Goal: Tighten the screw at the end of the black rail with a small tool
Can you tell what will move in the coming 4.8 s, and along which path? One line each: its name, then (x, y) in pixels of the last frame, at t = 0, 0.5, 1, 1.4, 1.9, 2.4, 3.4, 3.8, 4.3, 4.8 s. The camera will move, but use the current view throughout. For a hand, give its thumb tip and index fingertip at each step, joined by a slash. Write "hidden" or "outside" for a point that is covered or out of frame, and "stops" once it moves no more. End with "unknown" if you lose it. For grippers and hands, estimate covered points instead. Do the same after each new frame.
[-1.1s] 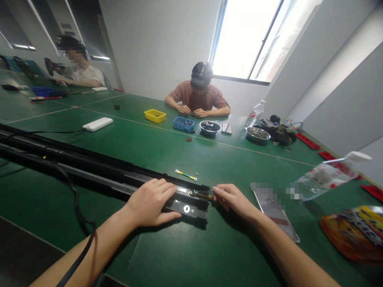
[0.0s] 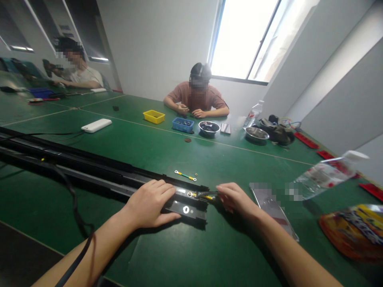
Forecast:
small silver wrench: (208, 193) (205, 192) (204, 199) (204, 200) (207, 192) (206, 192) (204, 199) (208, 194) stops
right hand: (215, 187)/(225, 202) (213, 186)/(220, 202) (207, 200)/(218, 216) (208, 200)/(221, 216) (215, 185)/(222, 202) (213, 186)/(218, 203) (209, 201)/(223, 214) (215, 190)/(228, 204) (215, 189)/(224, 205) (213, 189)/(221, 206)

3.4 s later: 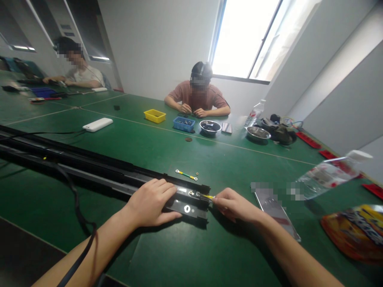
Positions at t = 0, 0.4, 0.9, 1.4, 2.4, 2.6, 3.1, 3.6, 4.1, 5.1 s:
small silver wrench: (205, 199) (209, 193) (208, 191) (206, 193) (206, 198) (206, 199) (206, 198) (207, 197) (208, 192) (205, 198)
right hand: (210, 200)/(225, 213) (217, 190)/(229, 203) (216, 188)/(225, 204) (214, 188)/(222, 206) (209, 197)/(222, 215) (209, 197)/(223, 215) unknown

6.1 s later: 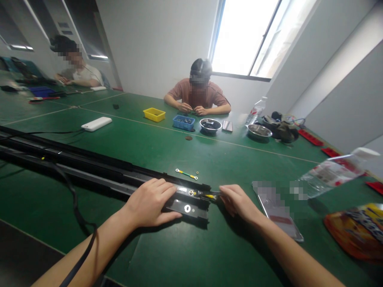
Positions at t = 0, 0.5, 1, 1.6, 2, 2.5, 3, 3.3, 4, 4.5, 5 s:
right hand: (217, 187)/(228, 204) (217, 183)/(223, 198) (215, 183)/(219, 198) (209, 199)/(214, 215) (211, 200)/(216, 219) (215, 194)/(224, 203) (215, 185)/(220, 196) (214, 185)/(218, 197) (213, 186)/(219, 199) (210, 199)/(218, 213) (210, 201)/(220, 220)

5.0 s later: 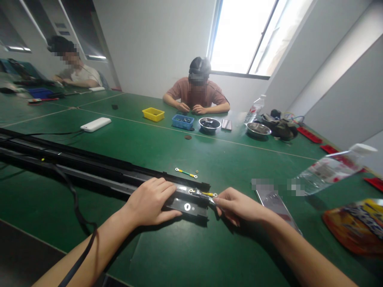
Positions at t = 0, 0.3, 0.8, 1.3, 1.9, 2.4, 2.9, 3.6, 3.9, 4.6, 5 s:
small silver wrench: (206, 198) (209, 195) (207, 188) (206, 187) (205, 188) (205, 195) (206, 198) (209, 197) (210, 190) (206, 195) (207, 197)
right hand: (210, 199)/(220, 217) (214, 194)/(221, 207) (215, 182)/(219, 195) (213, 181)/(218, 195) (213, 181)/(217, 195) (211, 195)/(221, 209) (210, 198)/(223, 215) (212, 195)/(225, 213) (217, 184)/(222, 198) (211, 194)/(219, 209) (210, 199)/(224, 214)

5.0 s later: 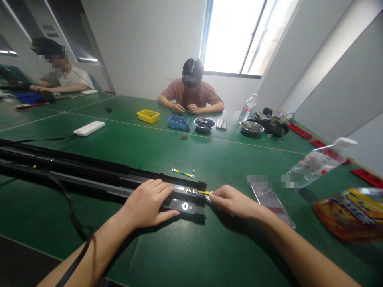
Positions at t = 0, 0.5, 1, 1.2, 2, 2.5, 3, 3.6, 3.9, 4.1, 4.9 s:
small silver wrench: (203, 195) (206, 193) (204, 187) (203, 187) (202, 188) (202, 195) (203, 196) (206, 189) (205, 188) (202, 189) (204, 194)
right hand: (206, 196)/(220, 211) (210, 192)/(222, 205) (212, 181)/(218, 195) (211, 181)/(218, 195) (210, 181)/(215, 195) (205, 195)/(219, 210) (206, 195)/(221, 209) (214, 181)/(220, 195) (212, 181)/(217, 196) (209, 186)/(216, 200) (207, 197)/(223, 210)

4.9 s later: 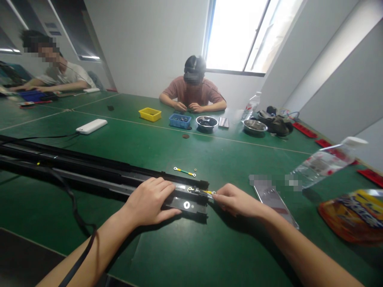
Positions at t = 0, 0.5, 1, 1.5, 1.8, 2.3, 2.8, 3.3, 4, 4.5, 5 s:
right hand: (209, 196)/(225, 209) (216, 182)/(226, 194) (212, 181)/(220, 194) (211, 180)/(220, 193) (212, 180)/(221, 194) (210, 187)/(220, 201) (208, 195)/(223, 211) (215, 186)/(225, 200) (213, 182)/(219, 197) (209, 196)/(220, 212) (212, 198)/(225, 214)

